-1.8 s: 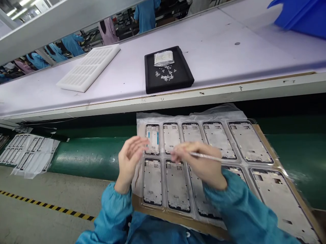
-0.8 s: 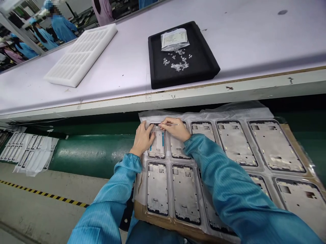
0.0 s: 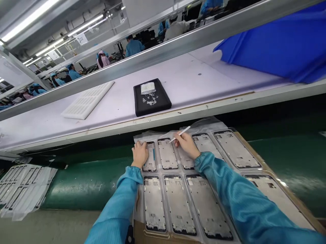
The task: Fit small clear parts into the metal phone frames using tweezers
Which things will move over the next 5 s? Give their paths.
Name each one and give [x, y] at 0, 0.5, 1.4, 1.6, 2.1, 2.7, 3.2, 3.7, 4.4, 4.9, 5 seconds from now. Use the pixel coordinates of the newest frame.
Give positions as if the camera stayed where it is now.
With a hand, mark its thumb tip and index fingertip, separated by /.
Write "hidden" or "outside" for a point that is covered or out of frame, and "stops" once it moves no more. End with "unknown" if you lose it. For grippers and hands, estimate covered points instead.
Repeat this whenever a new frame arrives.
metal tweezers: [180, 134] [195, 142] [194, 141] [194, 142] [193, 143] [192, 141] [191, 142] [193, 143] hidden hidden hidden
left hand: [144, 150]/[145, 144] [175, 152]/[167, 143] [157, 153]/[155, 142] [161, 149]/[162, 139] [144, 94]/[143, 96] [145, 96]/[141, 94] [149, 94]/[144, 91] [150, 108]/[147, 111] outside outside outside
right hand: [172, 134]/[175, 139] [190, 138]/[189, 144] [188, 140]/[189, 146] stops

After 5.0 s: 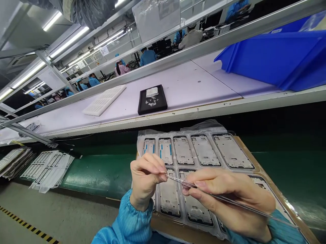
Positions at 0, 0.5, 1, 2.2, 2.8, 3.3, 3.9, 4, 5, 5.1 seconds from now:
metal tweezers: [224, 199] [224, 202] [216, 201] [174, 135] [172, 135] [172, 135] [174, 135] [173, 134] [251, 163] [258, 170]
left hand: [168, 181]/[158, 173] [166, 181]/[157, 174] [165, 172]/[159, 167] [161, 143]/[160, 137] [161, 143]/[161, 138] [162, 143]/[161, 138] [163, 144]/[162, 140] [163, 144]/[162, 141] [153, 97]/[150, 95] [154, 96]/[151, 94]
right hand: [187, 188]/[196, 195] [186, 191]/[192, 197] [182, 186]/[184, 190] [164, 135]/[169, 138] [163, 135]/[168, 139] [163, 136]/[168, 138] [166, 133]/[170, 136] [166, 133]/[170, 136] [229, 151]/[229, 157] [234, 157]/[232, 162]

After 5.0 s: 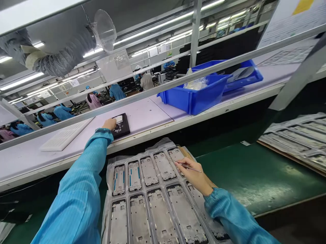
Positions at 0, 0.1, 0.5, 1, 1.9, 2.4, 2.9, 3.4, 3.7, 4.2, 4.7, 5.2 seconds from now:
metal tweezers: [188, 168] [192, 173] [196, 189] outside outside outside [182, 170] [184, 171] [165, 153] [154, 155] [152, 158] [152, 157]
small clear part: hidden hidden hidden [84, 238] outside outside hidden hidden hidden hidden hidden hidden
left hand: [120, 125]/[117, 123] [121, 124]/[118, 123] [113, 139]/[111, 141] [76, 234]/[79, 234] outside outside [154, 161]/[151, 156] [144, 171]/[142, 164] [146, 170]/[144, 162] stops
right hand: [175, 162]/[177, 167] [178, 167]/[180, 171] [175, 181]/[178, 183] outside outside outside [167, 166]/[170, 168] [172, 167]/[175, 171] [155, 153]/[160, 157] [146, 157]/[150, 160] stops

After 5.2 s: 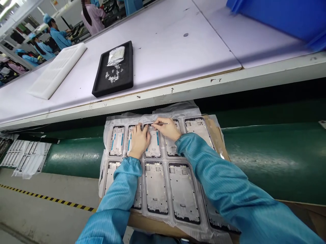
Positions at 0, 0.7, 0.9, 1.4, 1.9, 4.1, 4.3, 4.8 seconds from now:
metal tweezers: [159, 123] [165, 119] [175, 126] [206, 145] [203, 146] outside hidden hidden
left hand: [147, 132]/[147, 125] [132, 117]/[133, 111] [104, 78]/[109, 79] [110, 78]/[108, 74] [109, 79]/[106, 77] [132, 67]/[130, 78] unknown
right hand: [149, 124]/[154, 128] [154, 120]/[159, 122] [160, 129]/[166, 130] [188, 144]/[192, 148] [185, 147]/[189, 150] [282, 185]/[262, 178] outside unknown

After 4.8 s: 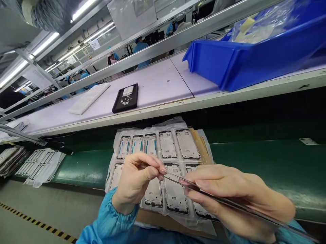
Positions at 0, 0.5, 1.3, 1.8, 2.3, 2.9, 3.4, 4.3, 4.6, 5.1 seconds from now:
metal tweezers: [229, 203] [225, 222] [222, 209] [243, 175] [209, 166] [178, 127] [172, 130] [171, 132] [178, 131] [192, 133]
metal phone frame: [168, 144] [168, 144] [168, 144] [168, 141] [162, 141] [168, 147] stops
small clear part: [164, 172] [157, 179] [159, 169] hidden hidden hidden hidden hidden hidden hidden
left hand: [160, 171]/[155, 168] [156, 179]/[148, 172] [159, 171]/[151, 169] [175, 146]/[170, 139] [162, 141]/[153, 129] [156, 138]/[155, 132] [159, 140]/[158, 134] [160, 142]/[161, 135] [162, 141]/[163, 135] [145, 118]/[149, 114]
right hand: [186, 188]/[195, 192] [183, 197]/[186, 203] [183, 187]/[183, 190] [209, 160]/[214, 164] [193, 156]/[194, 160] [165, 129]/[170, 132] [163, 131]/[167, 135] [164, 131]/[168, 135] [168, 130]/[172, 134] [178, 130]/[181, 135]

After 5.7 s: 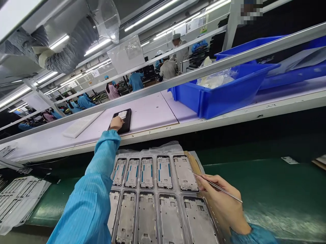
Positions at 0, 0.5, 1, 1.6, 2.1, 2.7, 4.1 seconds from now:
metal tweezers: [218, 187] [214, 194] outside hidden outside outside [218, 157]
small clear part: hidden hidden [130, 218] outside hidden hidden hidden
left hand: [124, 123]/[123, 124] [121, 116]/[121, 116] [116, 209]/[121, 208] outside outside/[93, 243] [192, 172]/[178, 162] [180, 162]/[176, 155]
right hand: [197, 178]/[199, 180] [194, 183]/[196, 188] [155, 238]/outside outside unknown

